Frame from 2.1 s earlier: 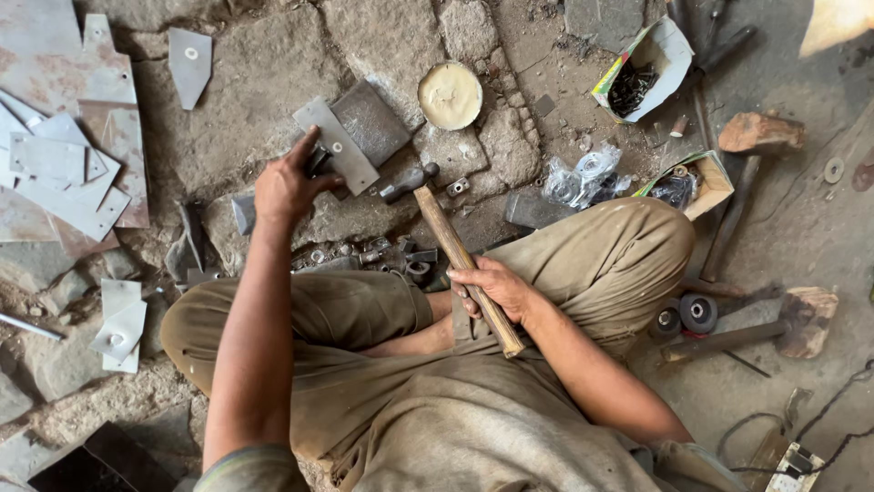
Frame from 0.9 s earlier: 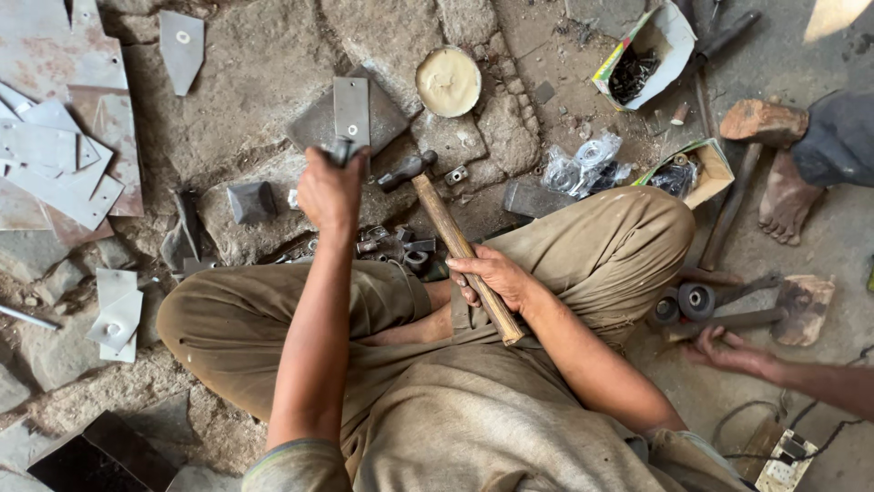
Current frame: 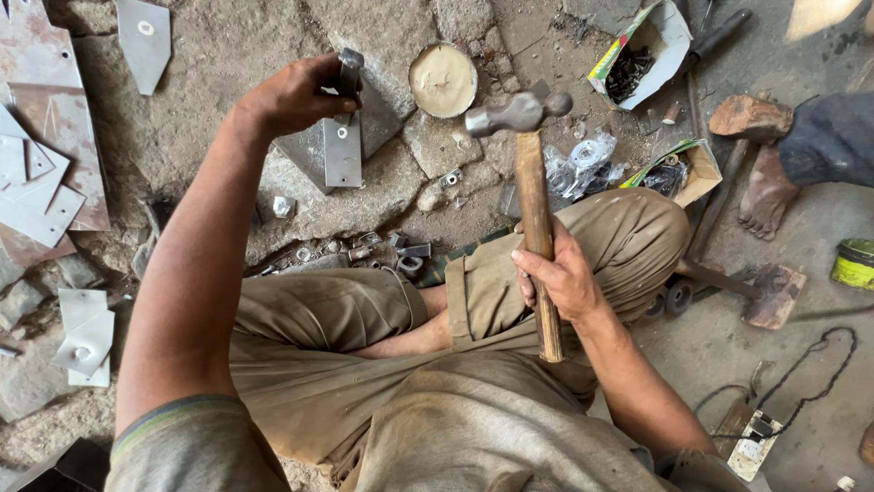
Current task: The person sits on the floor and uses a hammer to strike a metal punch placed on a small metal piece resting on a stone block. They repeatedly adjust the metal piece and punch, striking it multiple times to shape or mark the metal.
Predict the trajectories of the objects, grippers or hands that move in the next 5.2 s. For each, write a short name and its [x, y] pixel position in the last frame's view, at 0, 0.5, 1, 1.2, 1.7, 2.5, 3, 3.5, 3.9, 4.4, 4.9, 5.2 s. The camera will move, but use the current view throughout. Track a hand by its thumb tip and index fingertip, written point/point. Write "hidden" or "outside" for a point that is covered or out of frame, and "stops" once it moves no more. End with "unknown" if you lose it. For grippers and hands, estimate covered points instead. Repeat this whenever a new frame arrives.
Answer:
ball-peen hammer with wooden handle: [533, 205] [519, 208] [788, 287] [464, 154] [516, 187] [462, 136] [507, 178] [796, 135] [493, 131] [491, 214] [494, 210] [484, 200]
steel punch: [348, 79] [352, 80] [356, 99] [345, 93] [339, 66] [320, 88] [317, 64] [317, 73] [270, 96] [303, 67] [315, 79] [337, 85]
left hand: [351, 106]/[355, 89] [355, 107]/[358, 88] [359, 112]/[353, 111] [348, 111]/[350, 88] [344, 95]/[338, 71] [336, 102]/[323, 86] [324, 86]/[314, 64] [322, 92]/[316, 76] [290, 89]/[250, 76] [325, 79]/[304, 48] [325, 103]/[321, 87] [335, 108]/[334, 92]
right hand: [519, 255]/[520, 230] [508, 260]/[510, 238] [745, 313]/[737, 249] [473, 197]/[477, 195] [522, 232]/[516, 224] [471, 181]/[474, 181] [516, 224]/[508, 222] [666, 213]/[628, 177] [515, 190]/[510, 182] [496, 245]/[496, 247] [499, 245]/[492, 235] [491, 235]/[487, 235]

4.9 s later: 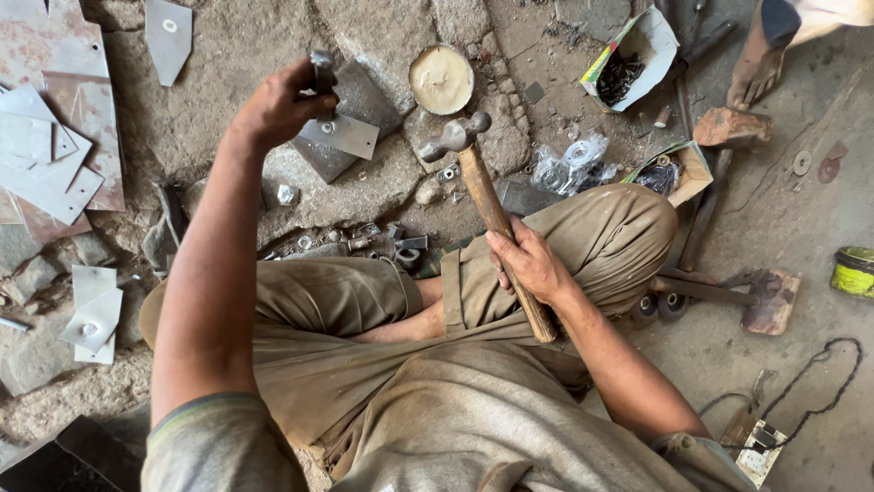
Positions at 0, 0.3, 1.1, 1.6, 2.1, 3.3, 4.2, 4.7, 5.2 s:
ball-peen hammer with wooden handle: [489, 205] [480, 194] [480, 175] [552, 118] [405, 142] [480, 217] [491, 197] [737, 210] [510, 171]
steel punch: [322, 79] [343, 86] [317, 75] [327, 76] [315, 96] [320, 114] [348, 81] [348, 101] [329, 71]
left hand: [331, 102]/[328, 87] [340, 108]/[341, 93] [327, 96]/[321, 80] [331, 96]/[325, 83] [323, 109]/[317, 95] [333, 157]/[322, 88] [349, 103]/[346, 88] [352, 115]/[343, 106] [338, 91]/[326, 71]
right hand: [493, 238]/[488, 230] [486, 227]/[482, 229] [489, 214]/[488, 219] [540, 195]/[525, 194] [417, 173]/[428, 172] [484, 241]/[478, 246] [496, 229]/[490, 234] [538, 169]/[519, 155] [516, 216]/[506, 217]

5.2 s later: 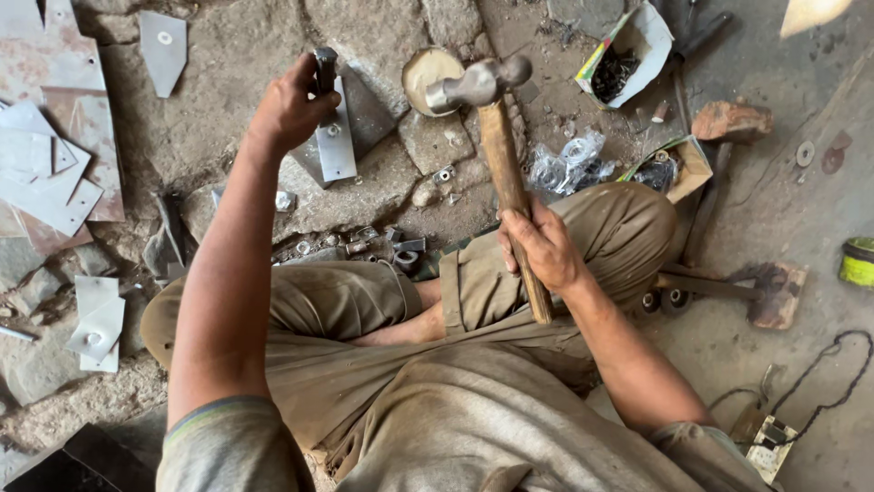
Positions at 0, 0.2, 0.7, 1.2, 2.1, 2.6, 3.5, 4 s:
ball-peen hammer with wooden handle: [505, 171] [513, 159] [456, 141] [494, 180] [793, 185] [504, 131] [445, 138] [646, 214]
steel punch: [324, 77] [331, 76] [328, 99] [292, 71] [337, 91] [298, 80] [315, 104] [314, 130]
left hand: [333, 96]/[321, 76] [334, 98]/[327, 77] [332, 104]/[325, 91] [303, 70]/[280, 48] [343, 104]/[332, 91] [315, 86]/[296, 61] [331, 111]/[305, 93] [322, 134]/[286, 132]
right hand: [512, 216]/[503, 217] [523, 215]/[513, 217] [421, 158]/[435, 156] [503, 221]/[496, 226] outside/[862, 122] [516, 191]/[506, 194] [408, 164]/[426, 149] [631, 245]/[625, 250]

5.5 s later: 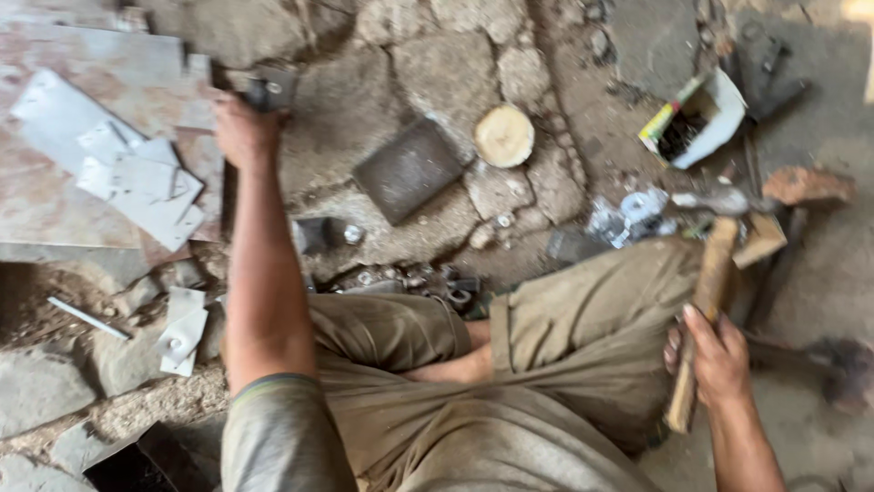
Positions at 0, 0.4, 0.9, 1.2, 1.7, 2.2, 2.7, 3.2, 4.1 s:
ball-peen hammer with wooden handle: [710, 287] [703, 286] [690, 284] [624, 245] [591, 265] [574, 270] [566, 266] [856, 290] [575, 224]
steel punch: [257, 96] [371, 166] [337, 143] [414, 116] [423, 124] [426, 126] [426, 126] [430, 144] [417, 121]
tapered metal plate: [276, 89] [410, 175] [418, 180] stops
left hand: [287, 108]/[238, 100] [395, 181]/[386, 177] [358, 151]/[324, 127] [420, 144]/[416, 120] [424, 148]/[426, 132] [425, 148]/[426, 130] [423, 150]/[427, 130] [426, 159]/[422, 146] [418, 143]/[415, 125]
right hand: [690, 313]/[685, 320] [684, 317]/[678, 322] [668, 320]/[661, 324] [610, 308]/[600, 304] [583, 309]/[579, 312] [569, 309]/[566, 314] [565, 309]/[562, 312] [736, 288]/[712, 283] [577, 280]/[570, 275]

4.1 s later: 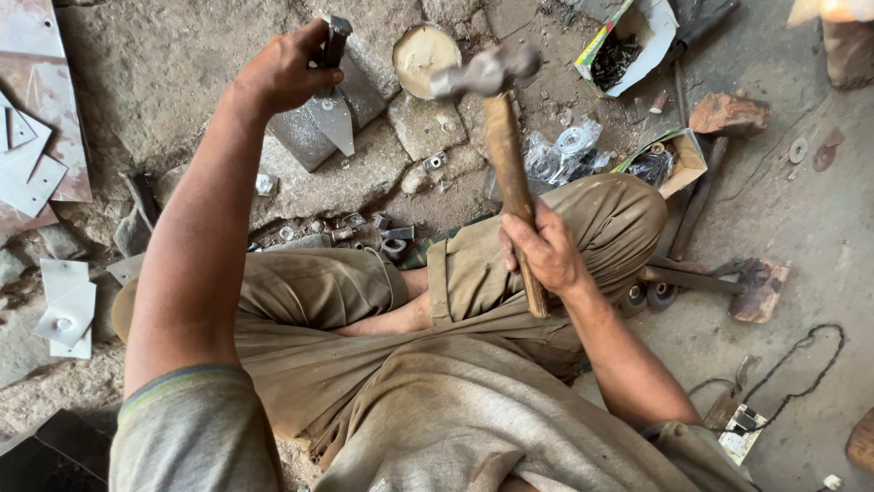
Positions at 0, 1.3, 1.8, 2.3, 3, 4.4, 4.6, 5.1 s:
ball-peen hammer with wooden handle: [508, 161] [503, 137] [801, 187] [533, 126] [507, 180] [468, 128] [516, 133] [852, 220]
steel punch: [332, 48] [289, 49] [306, 58] [274, 97] [271, 47] [296, 67] [300, 60] [316, 58]
left hand: [336, 75]/[331, 52] [303, 65]/[284, 35] [317, 71]/[300, 55] [302, 94]/[273, 89] [292, 62]/[270, 34] [320, 80]/[302, 54] [315, 75]/[296, 48] [321, 76]/[314, 49]
right hand: [510, 220]/[504, 215] [511, 202]/[504, 205] outside [530, 201]/[520, 202] [508, 222]/[502, 224] [487, 197]/[486, 185] [519, 208]/[514, 205] [851, 214]/[808, 167]

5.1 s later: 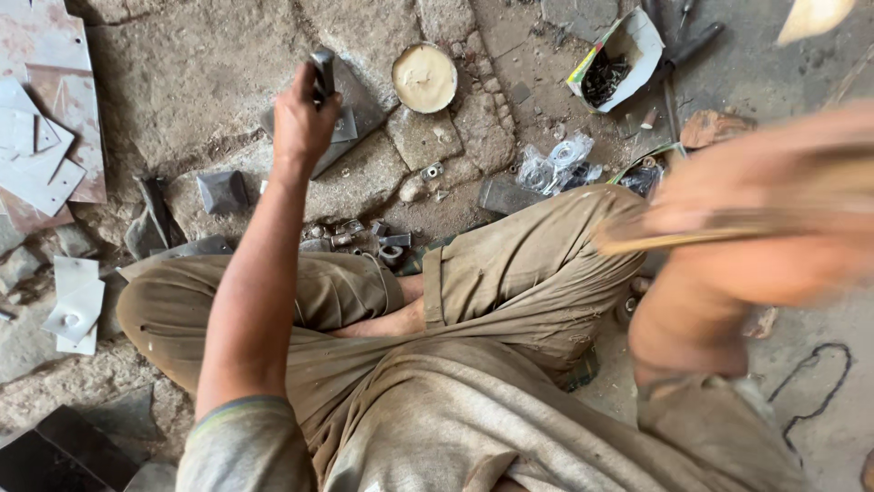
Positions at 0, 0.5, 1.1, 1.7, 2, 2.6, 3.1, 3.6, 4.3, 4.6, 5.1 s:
ball-peen hammer with wooden handle: [806, 212] [494, 116] [485, 207] [791, 216] [418, 129] [492, 169] [810, 202] [493, 132] [478, 217] [477, 217] [483, 197]
steel punch: [322, 75] [282, 111] [318, 70] [338, 72] [330, 89] [308, 76] [307, 75] [284, 112] [278, 107] [289, 79] [324, 80]
left hand: [327, 92]/[321, 67] [302, 105]/[275, 88] [333, 84]/[320, 62] [341, 89]/[333, 72] [345, 106]/[330, 82] [321, 87]/[305, 67] [319, 88]/[305, 70] [311, 99]/[280, 89] [298, 139]/[293, 101] [301, 90]/[287, 60] [328, 101]/[326, 83]
right hand: [804, 206]/[764, 164] [510, 198]/[509, 198] [492, 257]/[491, 260] [783, 191]/[768, 163] [445, 179]/[458, 168] [501, 230]/[496, 225] [835, 168]/[836, 142] [508, 213]/[507, 215] [481, 257]/[481, 261] [480, 261]/[480, 266] [488, 253]/[485, 261]

